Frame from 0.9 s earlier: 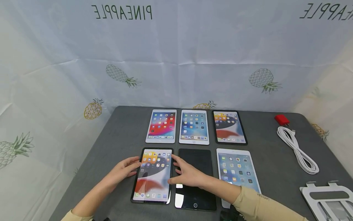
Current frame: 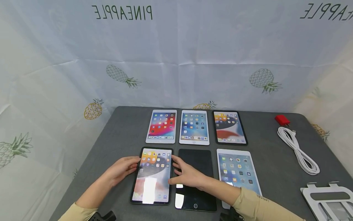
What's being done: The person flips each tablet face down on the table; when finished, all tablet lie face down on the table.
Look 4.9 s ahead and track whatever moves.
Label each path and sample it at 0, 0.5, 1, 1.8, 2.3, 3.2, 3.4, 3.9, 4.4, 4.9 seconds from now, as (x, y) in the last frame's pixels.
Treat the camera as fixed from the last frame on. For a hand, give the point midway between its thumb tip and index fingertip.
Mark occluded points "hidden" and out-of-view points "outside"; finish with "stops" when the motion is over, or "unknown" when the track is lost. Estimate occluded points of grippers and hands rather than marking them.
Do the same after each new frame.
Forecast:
silver tablet with black bezel: (153, 174) (154, 170) (162, 169) (167, 167) (169, 166) (170, 169) (167, 169) (160, 170) (155, 172) (154, 173)
left hand: (138, 161) (144, 153) (158, 151) (170, 152) (167, 167) (178, 185) (175, 186) (173, 190) (170, 193) (169, 194)
right hand: (169, 170) (169, 170) (171, 165) (167, 136) (169, 138) (174, 139) (174, 140) (172, 145) (171, 150) (170, 152)

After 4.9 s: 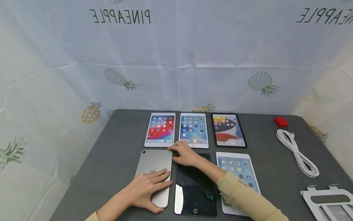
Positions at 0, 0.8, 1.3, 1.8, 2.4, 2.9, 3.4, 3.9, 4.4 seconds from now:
left hand: (168, 199) (172, 183) (182, 178) (178, 172) (176, 169) (179, 167) (182, 167) (185, 164) (195, 168)
right hand: (169, 156) (178, 153) (198, 154) (210, 162) (212, 166) (209, 167) (191, 155) (180, 148) (188, 146)

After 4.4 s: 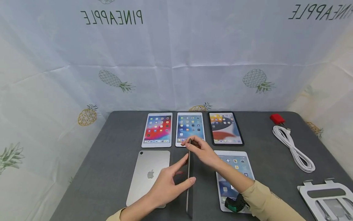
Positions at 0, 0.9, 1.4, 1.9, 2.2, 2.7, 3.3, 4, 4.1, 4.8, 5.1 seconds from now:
dark gray tablet with black screen: (190, 177) (194, 177) (196, 178) (197, 179) (199, 179) (194, 179) (191, 180) stops
left hand: (191, 167) (199, 200) (206, 202) (213, 201) (217, 202) (216, 206) (214, 207) (214, 207) (214, 206) (223, 189) (222, 185)
right hand: (185, 146) (190, 144) (197, 144) (202, 142) (205, 143) (204, 149) (202, 155) (202, 157) (202, 157) (229, 158) (242, 162)

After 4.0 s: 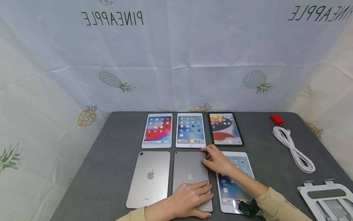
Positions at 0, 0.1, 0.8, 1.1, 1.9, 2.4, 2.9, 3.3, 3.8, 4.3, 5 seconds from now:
gold tablet with white bezel and blue wallpaper: (236, 181) (236, 181) (236, 181) (236, 181) (237, 180) (232, 179) (230, 180) (226, 178) (226, 177) (228, 177) (234, 177)
left hand: (215, 208) (215, 207) (223, 190) (222, 185) (217, 179) (221, 180) (219, 181) (222, 175) (231, 176) (243, 209) (254, 214)
right hand: (202, 157) (202, 157) (229, 158) (243, 163) (249, 164) (242, 163) (213, 150) (213, 144) (221, 141) (225, 142) (235, 143)

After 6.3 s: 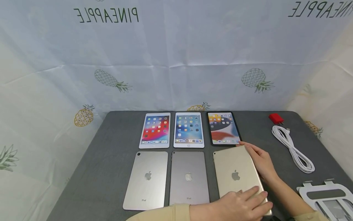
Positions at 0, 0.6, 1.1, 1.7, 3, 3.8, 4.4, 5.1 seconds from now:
left hand: (270, 213) (261, 213) (261, 214) (261, 214) (195, 152) (139, 134) (137, 139) (137, 136)
right hand: (245, 145) (243, 153) (242, 154) (242, 156) (203, 137) (171, 138) (165, 141) (164, 143)

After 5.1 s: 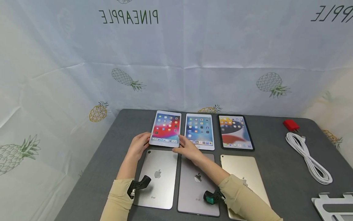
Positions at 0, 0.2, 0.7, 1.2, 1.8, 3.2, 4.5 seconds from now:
gold tablet with white bezel and red wallpaper: (166, 128) (166, 126) (173, 122) (178, 121) (183, 121) (174, 126) (169, 129)
left hand: (149, 134) (150, 132) (164, 125) (174, 125) (183, 131) (172, 142) (158, 139)
right hand: (175, 143) (175, 142) (177, 140) (180, 119) (182, 114) (183, 126) (178, 134)

